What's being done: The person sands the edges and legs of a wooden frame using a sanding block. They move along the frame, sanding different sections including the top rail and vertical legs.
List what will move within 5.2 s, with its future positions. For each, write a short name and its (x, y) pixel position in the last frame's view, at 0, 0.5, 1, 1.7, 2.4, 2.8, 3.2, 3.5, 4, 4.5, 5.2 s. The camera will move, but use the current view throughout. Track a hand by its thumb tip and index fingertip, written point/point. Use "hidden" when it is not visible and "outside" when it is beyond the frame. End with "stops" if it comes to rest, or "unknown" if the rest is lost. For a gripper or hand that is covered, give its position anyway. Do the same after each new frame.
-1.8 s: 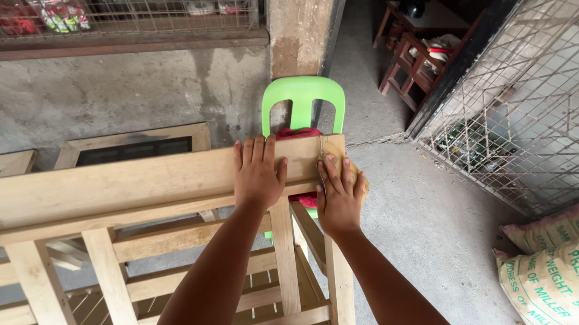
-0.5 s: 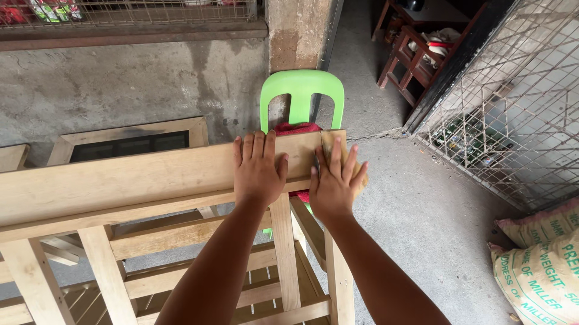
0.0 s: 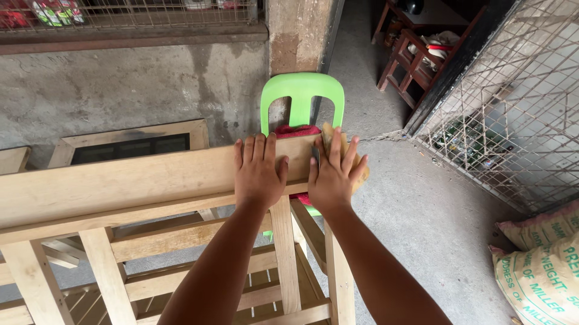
tan-backed black sandpaper sheet: (342, 158) (342, 155) (342, 170) (340, 155) (333, 161) (330, 177) (331, 175) (332, 175) (332, 185) (315, 169) (268, 150)
left hand: (285, 158)/(270, 135) (284, 159)/(269, 135) (284, 161)/(270, 137) (282, 162)/(268, 139) (276, 163)/(263, 139) (276, 164)/(262, 139) (275, 164)/(261, 139) (274, 165)/(261, 142) (274, 163)/(261, 139) (312, 173)/(310, 153) (290, 175)/(299, 154)
right hand: (314, 164)/(320, 143) (313, 163)/(319, 142) (312, 167)/(319, 145) (310, 162)/(317, 140) (304, 164)/(311, 145) (304, 177)/(311, 155) (304, 175)/(310, 152) (302, 174)/(310, 152) (306, 186)/(310, 167) (342, 159)/(332, 152) (303, 203)/(325, 181)

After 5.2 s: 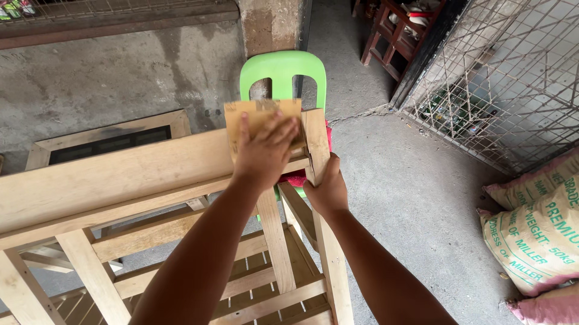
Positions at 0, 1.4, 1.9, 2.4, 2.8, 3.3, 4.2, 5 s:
tan-backed black sandpaper sheet: (264, 129) (221, 155) (270, 140) (266, 136) (291, 154) (292, 144) (365, 146) (344, 143)
left hand: (290, 152)/(296, 129) (252, 169)/(259, 157) (296, 159)/(301, 144) (299, 142)/(301, 120) (319, 174)/(321, 146) (322, 166)/(328, 142) (359, 126)/(355, 146) (272, 143)/(254, 120)
right hand: (307, 181)/(327, 156) (309, 180)/(329, 153) (309, 179)/(329, 151) (315, 186)/(324, 148) (357, 155)/(320, 157) (376, 160)/(321, 163) (391, 146)/(378, 120) (321, 158)/(332, 130)

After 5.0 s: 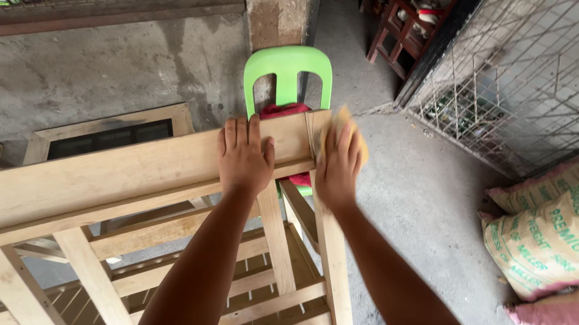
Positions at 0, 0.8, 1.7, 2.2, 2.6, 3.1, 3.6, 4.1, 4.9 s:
tan-backed black sandpaper sheet: (344, 143) (345, 173) (345, 160) (343, 132) (337, 131) (336, 119) (335, 120) (336, 144) (339, 172)
left hand: (270, 140)/(253, 116) (279, 145)/(262, 118) (281, 143)/(266, 117) (279, 145)/(263, 118) stops
right hand: (320, 157)/(332, 129) (318, 178)/(333, 151) (319, 171)/(331, 142) (318, 150)/(325, 122) (320, 149)/(327, 122) (318, 143)/(326, 115) (318, 144)/(327, 115) (321, 172)/(326, 143) (327, 193)/(326, 167)

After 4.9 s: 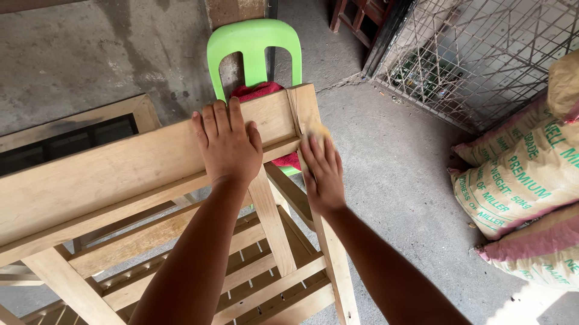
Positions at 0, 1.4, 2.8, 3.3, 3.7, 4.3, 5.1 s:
tan-backed black sandpaper sheet: (318, 146) (317, 128) (303, 125) (306, 130) (298, 101) (310, 142) (311, 124)
right hand: (308, 170)/(304, 144) (306, 150)/(305, 121) (296, 151)/(288, 123) (299, 154)/(290, 127) (289, 133)/(282, 105) (301, 163)/(294, 136) (303, 145)/(298, 116)

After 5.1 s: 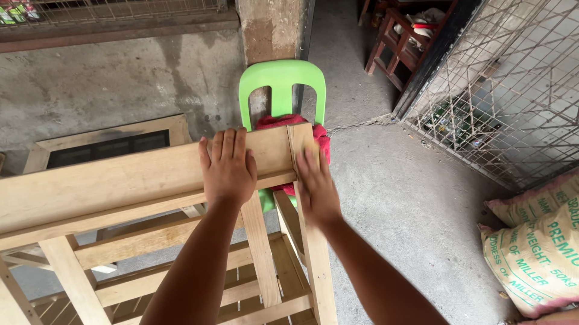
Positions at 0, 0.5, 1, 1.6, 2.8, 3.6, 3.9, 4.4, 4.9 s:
tan-backed black sandpaper sheet: (310, 162) (312, 176) (320, 222) (325, 235) (324, 209) (329, 242) (319, 191) (312, 216) (309, 244)
left hand: (249, 152)/(239, 128) (250, 152)/(241, 128) (253, 154)/(242, 130) (274, 187)/(273, 160) (277, 186)/(276, 161) (277, 188)/(275, 162) (273, 185)/(272, 161) (270, 238)/(255, 207) (268, 236)/(255, 206)
right hand: (301, 181)/(300, 154) (300, 193)/(300, 166) (305, 236)/(308, 208) (307, 247)/(308, 220) (302, 229)/(305, 204) (305, 250)/(309, 224) (307, 210)/(312, 184) (294, 239)/(306, 205) (306, 246)/(312, 220)

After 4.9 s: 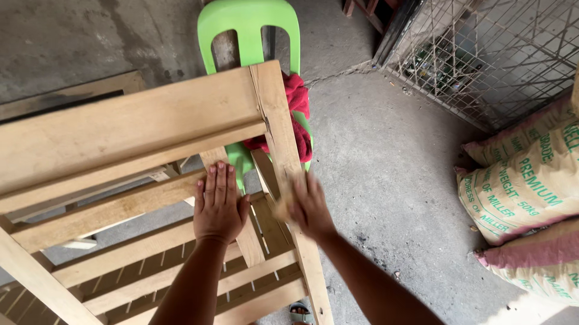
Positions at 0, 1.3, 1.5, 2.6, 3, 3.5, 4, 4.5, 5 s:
tan-backed black sandpaper sheet: (291, 200) (298, 217) (271, 117) (284, 153) (265, 88) (283, 155) (270, 108) (299, 235) (279, 143)
left hand: (247, 195)/(229, 164) (246, 195)/(230, 166) (247, 195)/(230, 166) (250, 195)/(234, 167) (250, 196)/(232, 168) (250, 196)/(233, 167) (250, 196)/(233, 167) (244, 194)/(226, 164) (270, 242)/(252, 216)
right hand: (288, 202)/(293, 175) (298, 218)/(299, 193) (276, 125)/(282, 97) (284, 155)/(293, 127) (269, 89)/(280, 58) (282, 153)/(294, 124) (273, 109)/(283, 79) (294, 237)/(297, 211) (278, 151)/(289, 121)

